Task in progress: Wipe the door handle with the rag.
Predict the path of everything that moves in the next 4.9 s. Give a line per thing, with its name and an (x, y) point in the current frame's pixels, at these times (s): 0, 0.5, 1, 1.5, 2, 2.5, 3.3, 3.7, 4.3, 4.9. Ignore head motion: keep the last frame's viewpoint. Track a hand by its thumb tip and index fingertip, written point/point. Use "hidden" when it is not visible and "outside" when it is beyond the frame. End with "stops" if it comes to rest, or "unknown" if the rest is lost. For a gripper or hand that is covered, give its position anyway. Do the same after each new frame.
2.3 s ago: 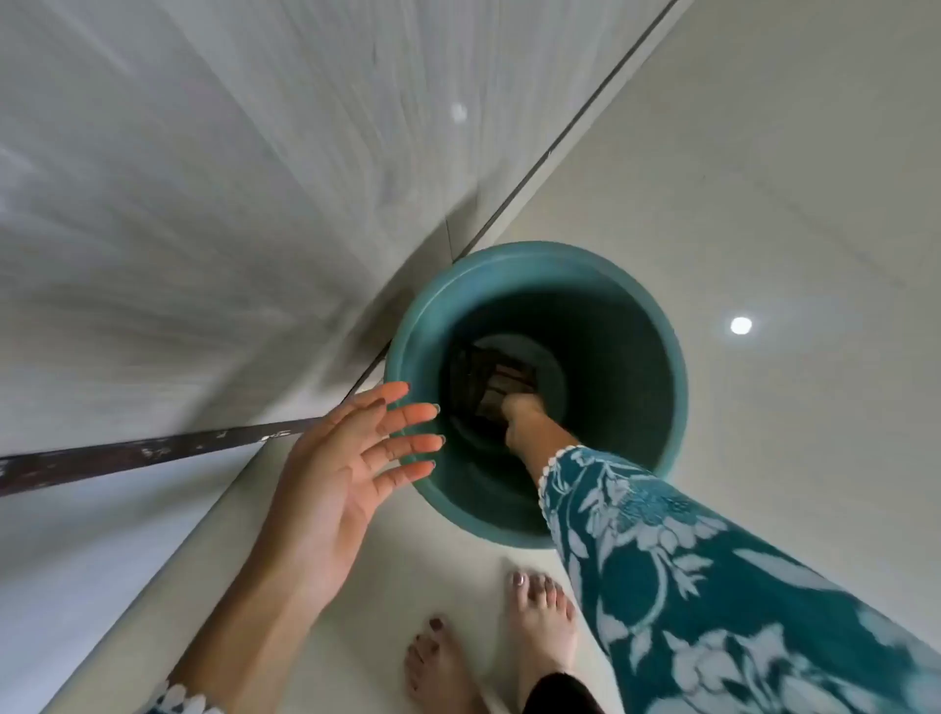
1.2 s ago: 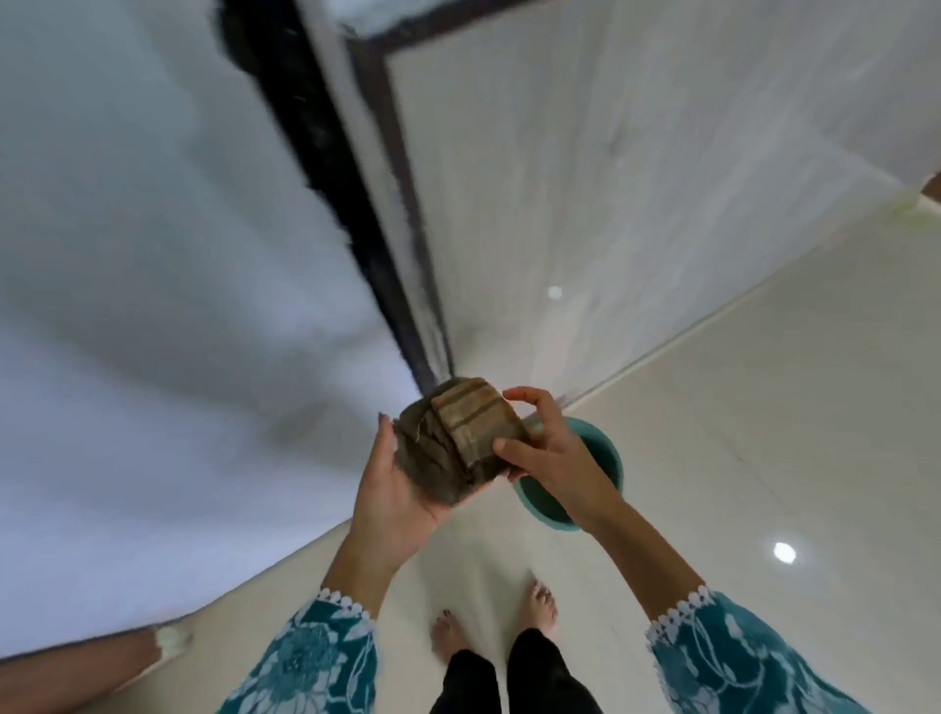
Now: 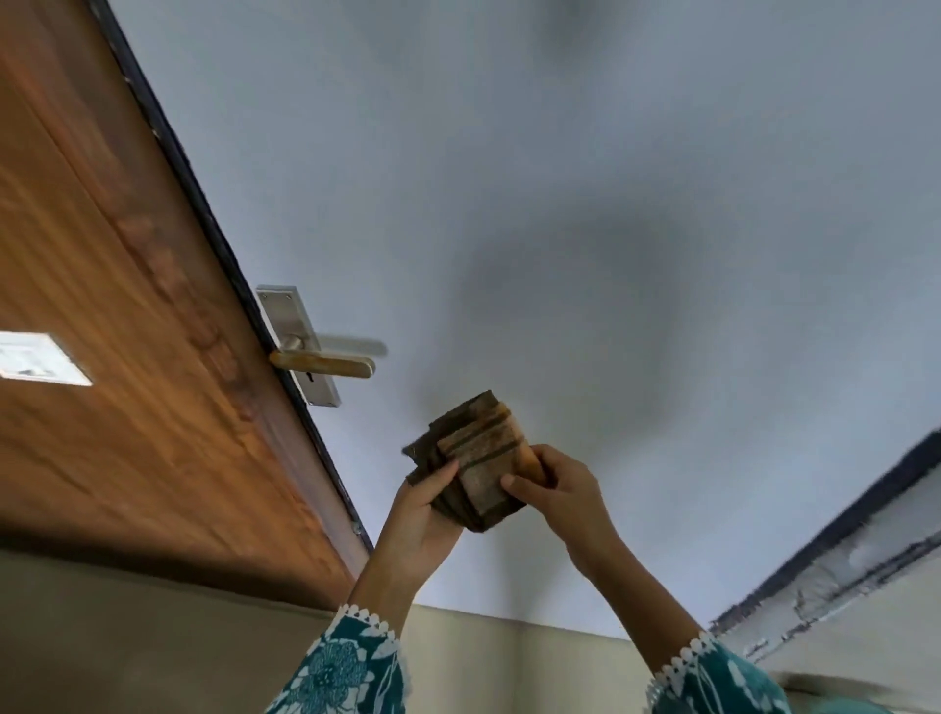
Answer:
brown striped rag: (473, 461) (396, 415) (330, 398) (263, 296) (263, 324) (288, 332) (293, 330) (357, 342) (360, 379) (315, 394)
left hand: (464, 452)/(471, 435) (358, 397)/(389, 410) (332, 421)/(346, 391) (111, 327)/(120, 304) (156, 284)/(123, 240) (160, 287)/(115, 237) stops
right hand: (504, 477)/(503, 464) (409, 443)/(400, 428) (299, 403)/(342, 356) (270, 322)/(263, 294) (258, 360)/(265, 333) (294, 374)/(296, 338) (297, 374)/(300, 332) (375, 407)/(354, 339) (372, 402)/(368, 339) (321, 390)/(333, 361)

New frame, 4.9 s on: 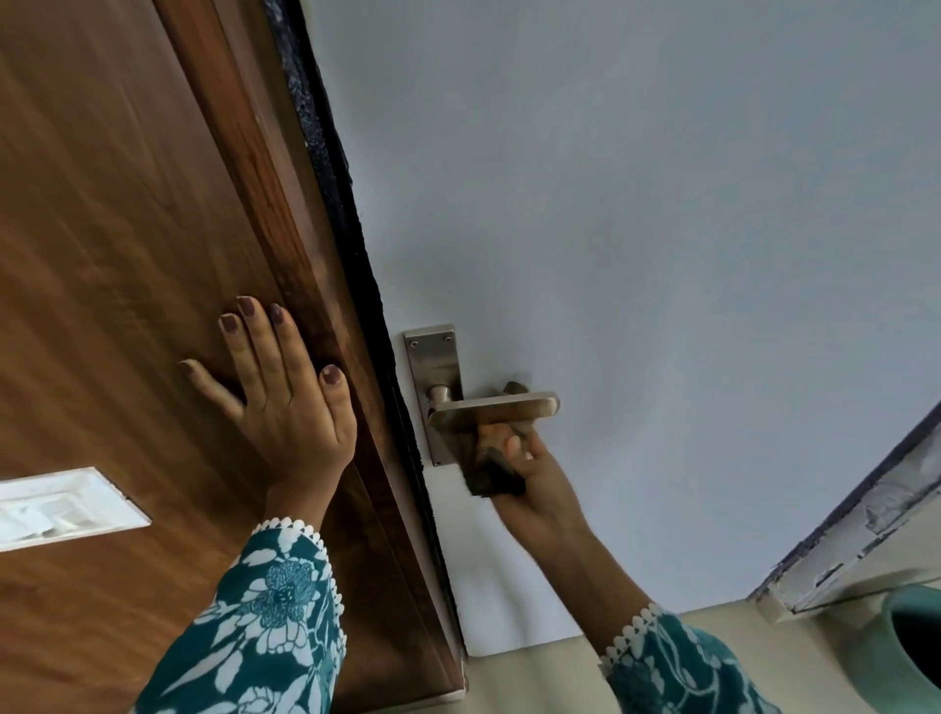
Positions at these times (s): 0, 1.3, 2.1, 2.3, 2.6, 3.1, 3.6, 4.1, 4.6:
brown striped rag: (490, 449) (511, 443) (546, 438) (560, 413) (590, 402) (551, 409) (552, 402) (427, 425) (476, 405)
right hand: (499, 442)/(497, 405) (521, 443)/(510, 413) (561, 436)/(564, 388) (571, 432)/(568, 367) (588, 427)/(624, 373) (541, 445)/(557, 423) (559, 429)/(567, 414) (439, 440)/(445, 436) (482, 434)/(488, 419)

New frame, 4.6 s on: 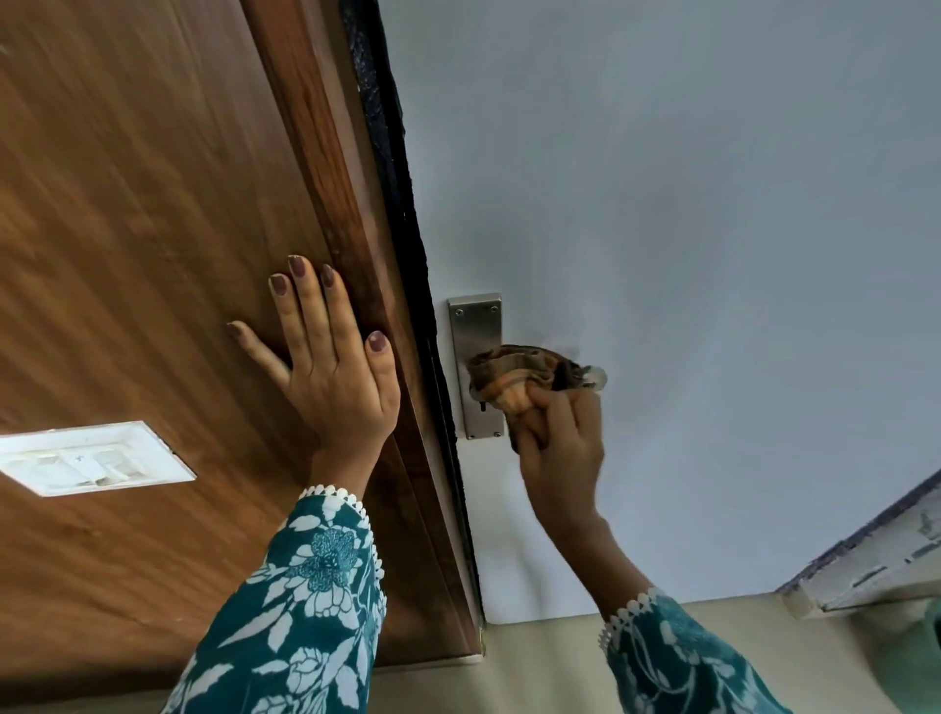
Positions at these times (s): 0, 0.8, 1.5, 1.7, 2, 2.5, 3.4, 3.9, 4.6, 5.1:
brown striped rag: (519, 380) (509, 444) (551, 479) (543, 480) (601, 308) (469, 389) (456, 390) (541, 380) (573, 376) (477, 404)
left hand: (362, 329)/(314, 265) (365, 323)/(320, 259) (551, 472)/(534, 444) (535, 469)/(512, 431) (403, 384)/(407, 357) (393, 307)/(334, 244) (400, 312)/(355, 253) (401, 316)/(356, 260) stops
right hand: (524, 410)/(531, 396) (527, 476)/(525, 449) (606, 436)/(556, 453) (560, 475)/(547, 470) (618, 342)/(621, 297) (477, 407)/(477, 356) (476, 403)/(476, 357) (589, 392)/(565, 348) (587, 395)/(584, 352) (480, 403)/(470, 387)

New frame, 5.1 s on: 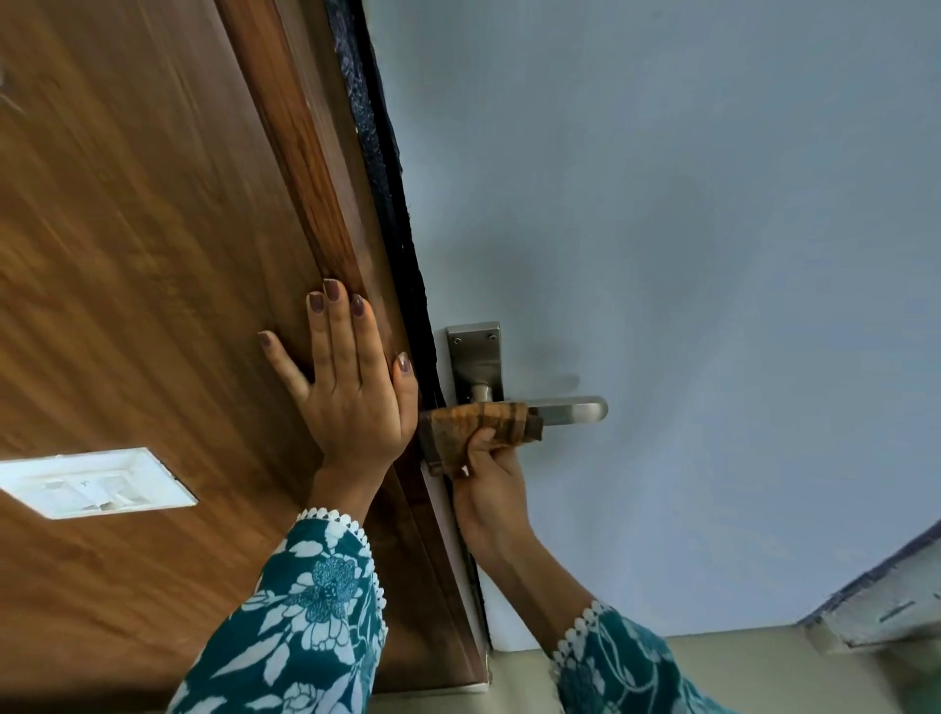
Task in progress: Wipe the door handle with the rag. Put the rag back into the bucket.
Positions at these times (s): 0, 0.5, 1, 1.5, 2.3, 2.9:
brown striped rag: (476, 431) (584, 417) (639, 440) (586, 514) outside outside
left hand: (394, 350)/(352, 297) (393, 347)/(352, 297) (454, 403)/(425, 339) (545, 501)/(561, 495) outside outside
right hand: (479, 431)/(471, 413) (585, 409)/(582, 390) (649, 439)/(638, 407) (652, 469)/(595, 481) outside outside

